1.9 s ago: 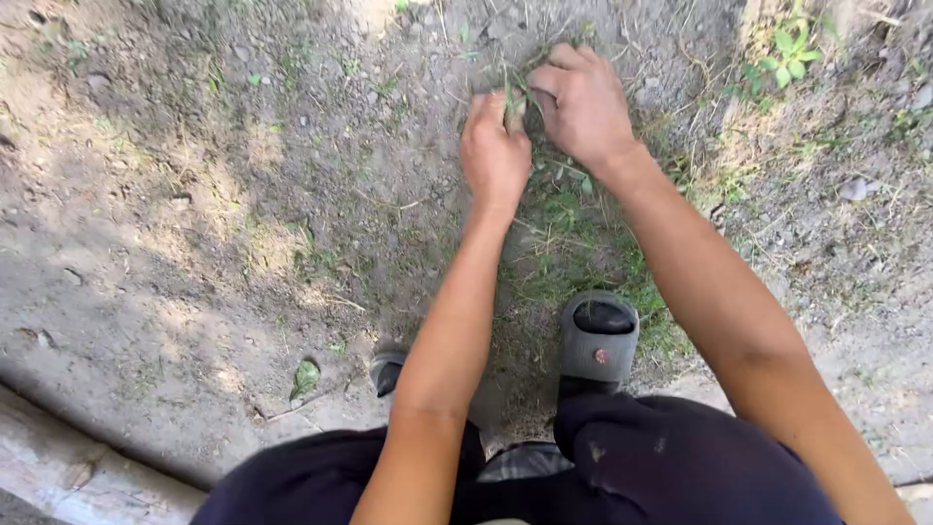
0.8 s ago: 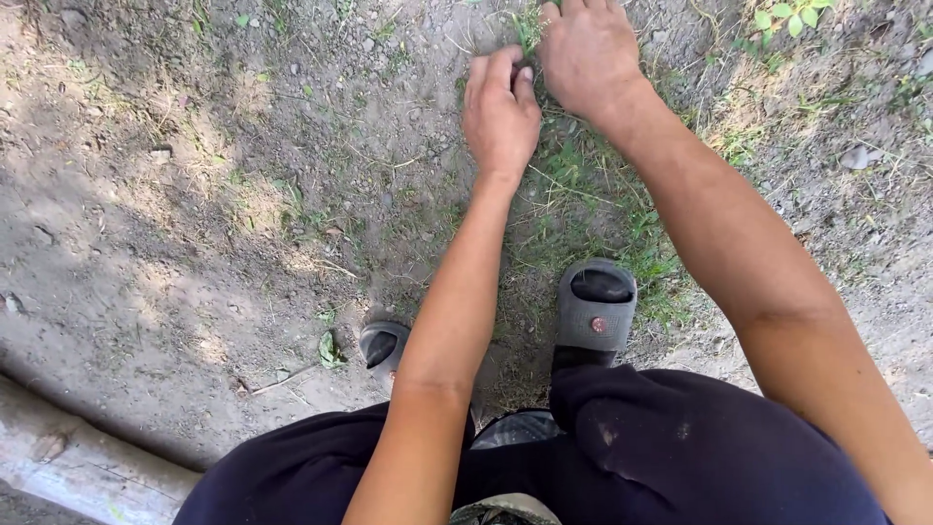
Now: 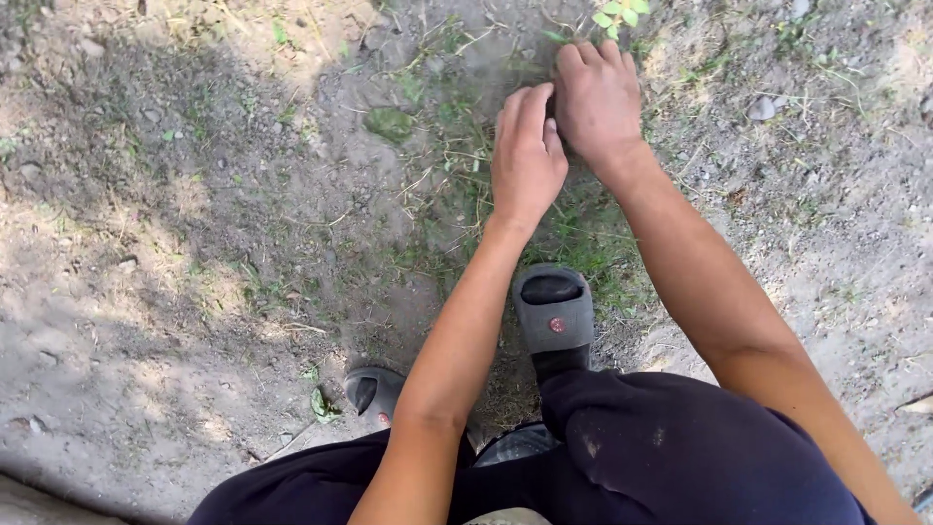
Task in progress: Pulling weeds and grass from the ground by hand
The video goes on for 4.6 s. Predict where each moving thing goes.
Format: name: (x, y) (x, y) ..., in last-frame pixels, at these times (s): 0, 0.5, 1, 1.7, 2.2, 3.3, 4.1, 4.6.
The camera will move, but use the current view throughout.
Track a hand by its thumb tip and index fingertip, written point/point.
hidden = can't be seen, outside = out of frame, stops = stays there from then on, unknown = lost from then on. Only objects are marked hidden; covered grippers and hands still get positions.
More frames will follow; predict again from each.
left hand: (546, 128)/(548, 87) (553, 148)/(552, 106) (497, 130)/(496, 93) (388, 86)/(375, 67) (392, 130)/(364, 76) (405, 159)/(410, 144) (474, 179)/(466, 138) (459, 181)/(454, 144)
right hand: (564, 79)/(570, 77) (584, 91)/(575, 93) (506, 109)/(544, 101) (426, 5)/(429, 28) (411, 109)/(399, 90) (479, 159)/(457, 147) (483, 134)/(501, 145) (532, 116)/(542, 143)

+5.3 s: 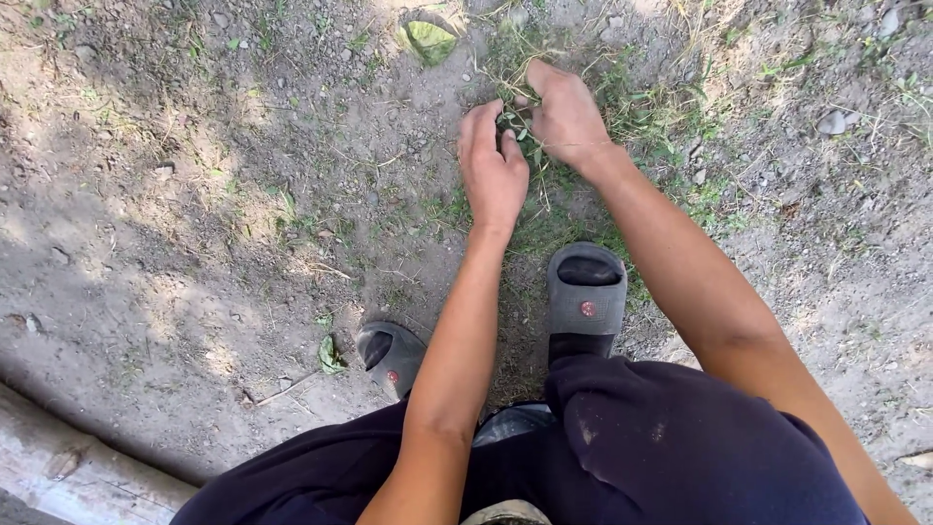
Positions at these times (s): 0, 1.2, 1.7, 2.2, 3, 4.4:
bunch of leafy weeds with a long pale stem: (515, 120) (478, 107) (483, 120) (699, 86) (453, 94) outside
left hand: (504, 137)/(500, 102) (472, 140)/(475, 110) (481, 145)/(479, 115) (508, 105)/(516, 83) (468, 80)/(473, 77) (456, 33)/(459, 39)
right hand: (550, 105)/(536, 104) (505, 114)/(512, 104) (516, 126)/(524, 126) (711, 40)/(687, 88) (564, 58)/(553, 58) outside

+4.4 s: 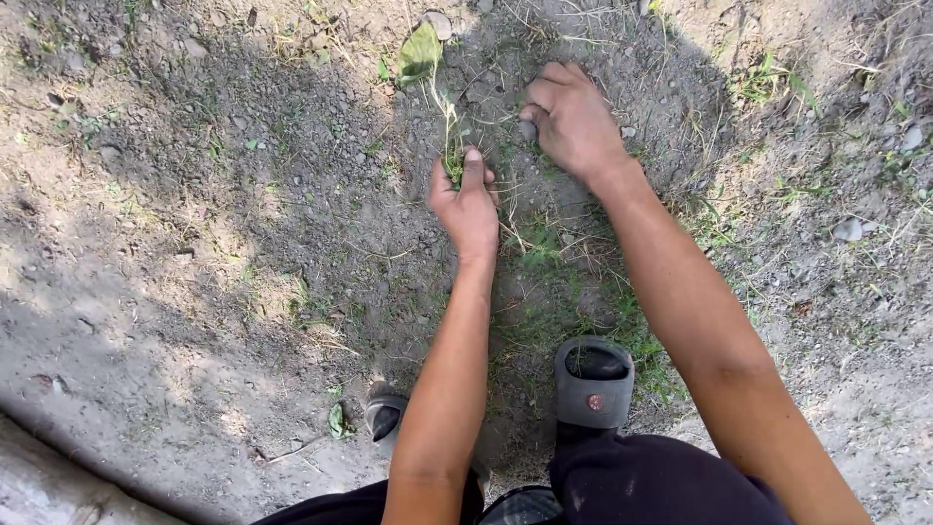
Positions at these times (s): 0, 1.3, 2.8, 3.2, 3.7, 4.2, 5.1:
broad green leaf: (418, 52) (418, 52) (473, 26) (576, 63) (569, 97) hidden hidden
bunch of leafy weeds with a long pale stem: (455, 157) (483, 111) (477, 110) (446, 124) (437, 207) (513, 242) (460, 159)
left hand: (471, 152)/(474, 157) (492, 97)/(477, 93) (482, 104)/(478, 110) (461, 118)/(453, 108) (456, 203)/(470, 204) (510, 257)/(499, 230) (472, 153)/(480, 154)
right hand: (526, 110)/(528, 117) (525, 72)/(500, 35) (526, 48)/(512, 58) (588, 120)/(583, 131) (490, 260)/(477, 246) (519, 263)/(526, 284) (502, 113)/(516, 127)

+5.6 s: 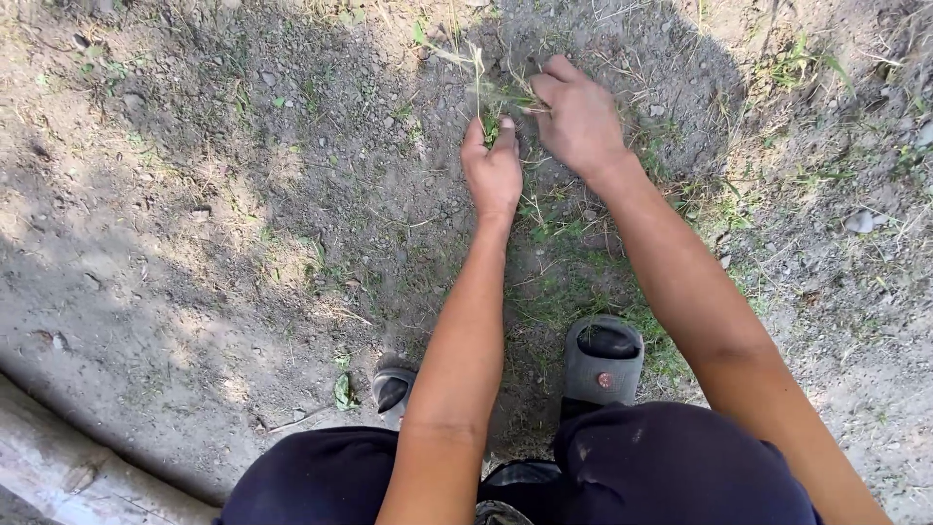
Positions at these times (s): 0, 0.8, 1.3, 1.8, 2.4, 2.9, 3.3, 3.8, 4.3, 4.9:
bunch of leafy weeds with a long pale stem: (490, 125) (492, 130) (496, 145) (521, 151) (527, 149) (553, 144) (535, 144) (507, 146) (471, 160) (483, 215)
tuft of thin dry grass: (526, 99) (529, 130) (653, 106) (557, 109) (594, 115) (590, 103) (598, 82) (562, 118) (565, 120) hidden
left hand: (504, 118)/(507, 119) (505, 121)/(481, 112) (509, 139)/(509, 133) (536, 146)/(506, 136) (541, 141)/(520, 133) (567, 141)/(540, 131) (547, 138)/(547, 149) (522, 138)/(493, 130) (493, 166)/(460, 164) (509, 208)/(512, 217)
right hand: (544, 102)/(533, 93) (562, 148)/(546, 135) (645, 118)/(655, 127) (589, 130)/(572, 121) (572, 141)/(589, 103) (619, 127)/(595, 108) (589, 97)/(603, 68) (591, 134)/(555, 97) (550, 123)/(540, 111) (492, 266)/(507, 223)

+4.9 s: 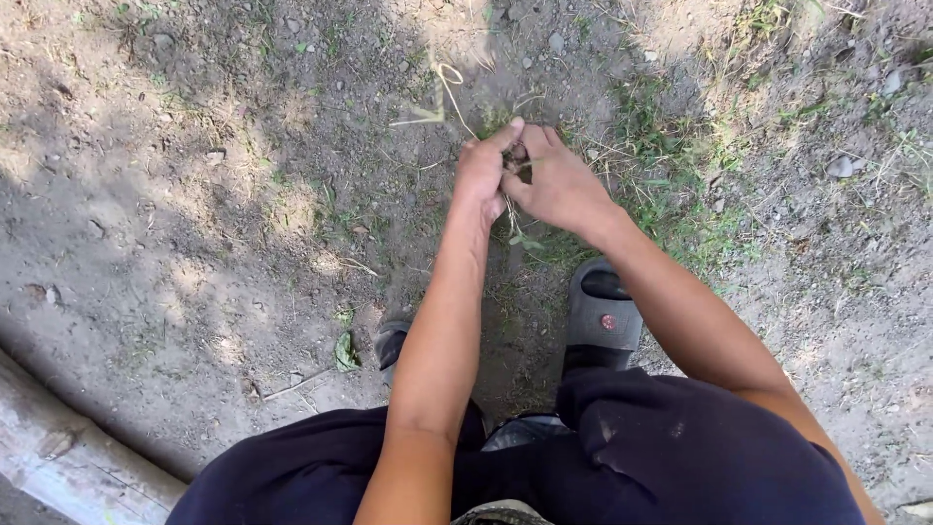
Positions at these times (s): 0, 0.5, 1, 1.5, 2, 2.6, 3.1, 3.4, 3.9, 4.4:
bunch of leafy weeds with a long pale stem: (499, 131) (479, 123) (463, 130) (463, 132) (475, 139) (504, 143) (559, 118) (645, 87) (671, 66) (688, 68)
left hand: (524, 120)/(525, 136) (502, 117)/(502, 127) (483, 121)/(482, 122) (483, 130)/(480, 136) (492, 139)/(456, 142) (516, 143)/(507, 132) (579, 119)/(581, 129) (669, 82)/(661, 92) (706, 51)/(665, 61) (716, 63)/(705, 72)
right hand: (508, 177)/(521, 140) (550, 97)/(542, 75) (528, 112)/(534, 125) (513, 136)/(520, 120) (558, 128)/(551, 135) (561, 126)/(536, 127) (604, 122)/(593, 131) (684, 139)/(704, 50) (737, 46)/(748, 24) (764, 81)/(757, 79)

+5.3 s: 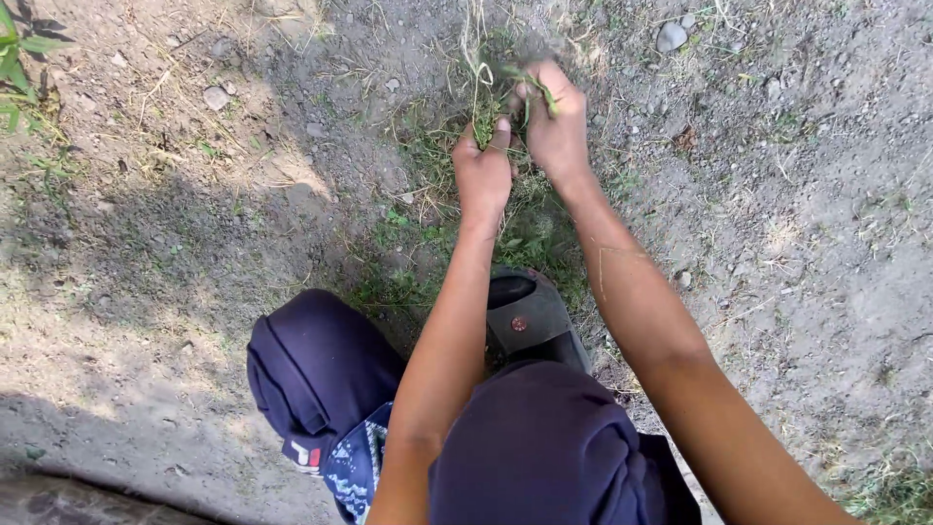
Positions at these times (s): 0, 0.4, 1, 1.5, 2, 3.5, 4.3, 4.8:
bunch of leafy weeds with a long pale stem: (487, 122) (495, 153) (351, 177) (378, 166) (353, 194) (393, 200) (455, 169) (528, 195)
clump of green grass blades: (535, 88) (593, 137) (437, 104) (488, 110) (418, 217) (443, 214) (481, 129) (611, 190)
left hand: (502, 119)/(500, 122) (517, 154)/(518, 149) (363, 160)/(365, 177) (390, 157)/(396, 172) (366, 188)/(373, 188) (406, 198)/(405, 187) (462, 170)/(438, 163) (548, 203)/(556, 220)
right hand: (526, 81)/(516, 92) (581, 142)/(572, 150) (429, 142)/(379, 109) (434, 131)/(428, 141) (420, 223)/(411, 219) (453, 211)/(441, 206) (485, 154)/(495, 151) (590, 189)/(592, 201)

